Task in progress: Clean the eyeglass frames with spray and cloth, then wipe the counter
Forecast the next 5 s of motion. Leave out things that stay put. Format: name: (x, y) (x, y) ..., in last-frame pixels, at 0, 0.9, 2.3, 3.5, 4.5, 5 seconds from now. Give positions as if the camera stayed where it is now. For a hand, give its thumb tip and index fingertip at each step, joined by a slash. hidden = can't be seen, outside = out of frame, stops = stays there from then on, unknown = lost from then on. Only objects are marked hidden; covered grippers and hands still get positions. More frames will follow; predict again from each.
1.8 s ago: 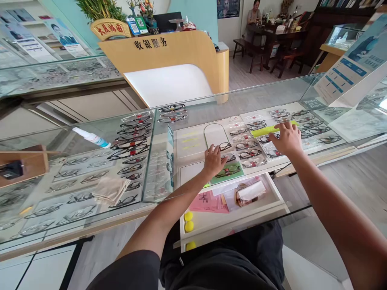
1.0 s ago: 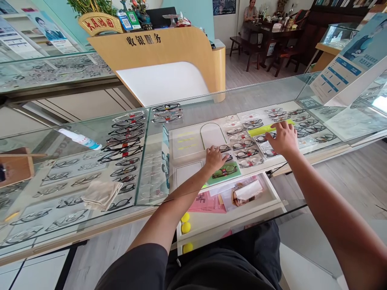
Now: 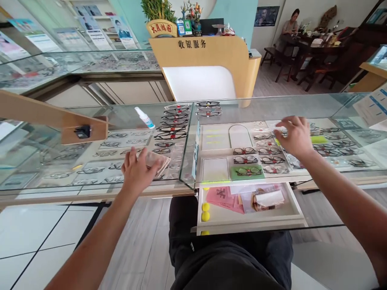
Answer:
thin dark-rimmed eyeglasses: (208, 113) (205, 113) (232, 167) (240, 142) stops
right hand: (276, 131)/(275, 128) (204, 118)/(207, 115) (239, 169)/(231, 163) (241, 144)/(239, 141) (234, 144)/(234, 141) (214, 205)/(207, 207)

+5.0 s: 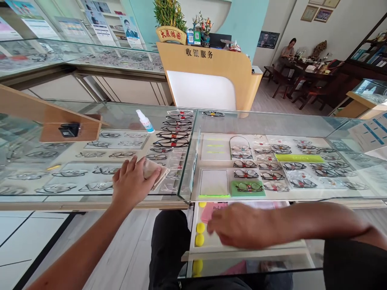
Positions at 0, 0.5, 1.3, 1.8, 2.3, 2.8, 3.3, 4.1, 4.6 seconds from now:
dark eyeglasses with yellow tag: (213, 114) (211, 114) (186, 149) (227, 184) (240, 144) stops
left hand: (157, 167)/(144, 158) (157, 169)/(142, 157) (157, 171)/(143, 161) (159, 169)/(143, 160) (157, 168)/(139, 159) (156, 167)/(142, 157) (156, 169)/(141, 158) (148, 173)/(142, 163) (149, 174)/(142, 164)
right hand: (219, 230)/(210, 231) (210, 122)/(212, 119) (193, 170)/(184, 152) (230, 199)/(228, 185) (236, 150)/(239, 144) (236, 144)/(237, 143) (224, 158)/(224, 152) (174, 151)/(175, 144) (165, 147)/(172, 143)

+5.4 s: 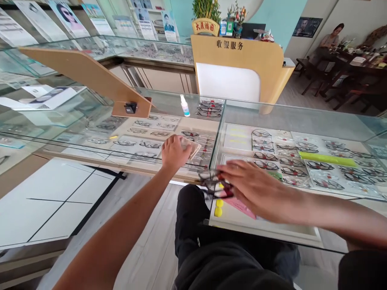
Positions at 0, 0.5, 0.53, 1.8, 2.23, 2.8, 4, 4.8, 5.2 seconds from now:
black round eyeglasses with red tag: (216, 191) (236, 181) (235, 178) (234, 171) stops
dark oval eyeglasses with red tag: (214, 179) (236, 175) (235, 172) (234, 160) stops
dark slim eyeglasses with red tag: (209, 114) (209, 114) (209, 114) (209, 114) (209, 114) (209, 114) (209, 114) (206, 111) (201, 192)
right hand: (229, 185)/(216, 177) (243, 184)/(237, 177) (243, 181)/(237, 174) (237, 172)/(236, 172) (235, 166)/(235, 165) (235, 168)/(235, 166) (229, 209)/(229, 209) (204, 119)/(206, 118) (224, 202)/(208, 194)

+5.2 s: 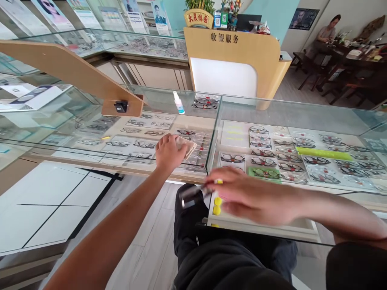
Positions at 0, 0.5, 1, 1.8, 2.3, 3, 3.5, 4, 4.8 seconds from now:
dark slim eyeglasses with red tag: (195, 196) (233, 160) (231, 148) stops
black-framed eyeglasses: (205, 106) (205, 106) (205, 106) (205, 106) (201, 104) (204, 213) (232, 148) (231, 142) hidden
right hand: (219, 205)/(204, 196) (235, 175)/(235, 164) (228, 154)/(231, 152) (218, 160)/(215, 163) (197, 115)/(201, 110) (223, 236)/(209, 207) (231, 159)/(233, 150) (227, 146)/(230, 145) (215, 152)/(212, 152)

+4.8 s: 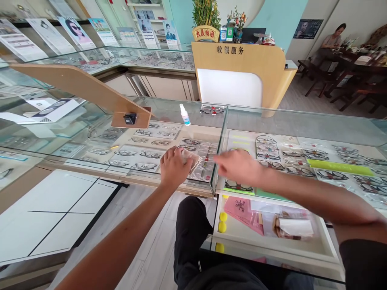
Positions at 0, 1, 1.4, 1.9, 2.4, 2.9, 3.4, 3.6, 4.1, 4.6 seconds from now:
thin eyeglasses with red tag: (212, 110) (208, 110) (201, 121) (233, 222) (238, 150) (240, 139) (239, 142) (239, 144) stops
right hand: (222, 168)/(219, 168) (211, 116)/(212, 113) (211, 124)/(207, 121) (244, 219)/(235, 210) (243, 154)/(239, 148) (244, 142)/(241, 140) (243, 145)/(241, 145) (243, 146)/(241, 145) (233, 150)/(235, 155) (235, 234)/(245, 239)

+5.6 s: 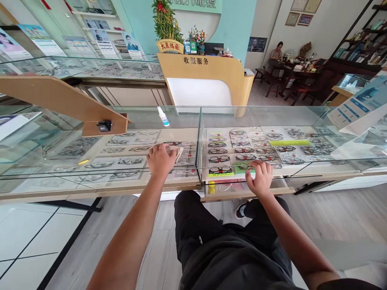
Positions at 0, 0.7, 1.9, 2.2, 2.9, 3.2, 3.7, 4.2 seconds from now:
beige cleaning cloth: (174, 153) (172, 153) (174, 157) (170, 159) (129, 162) stops
wooden-backed tabletop mirror: (60, 100) (60, 100) (60, 100) (60, 100) (65, 105) (68, 103) (65, 96) (47, 93)
left hand: (172, 150)/(169, 146) (170, 150)/(168, 147) (173, 153)/(170, 146) (167, 155)/(166, 152) (112, 134)/(85, 130) (128, 132)/(93, 126) (125, 123)/(91, 119) (124, 136)/(123, 133)
right hand: (247, 170)/(248, 163) (237, 167)/(235, 153) (234, 167)/(233, 150) (234, 166)/(235, 150) (237, 168)/(244, 152) unknown

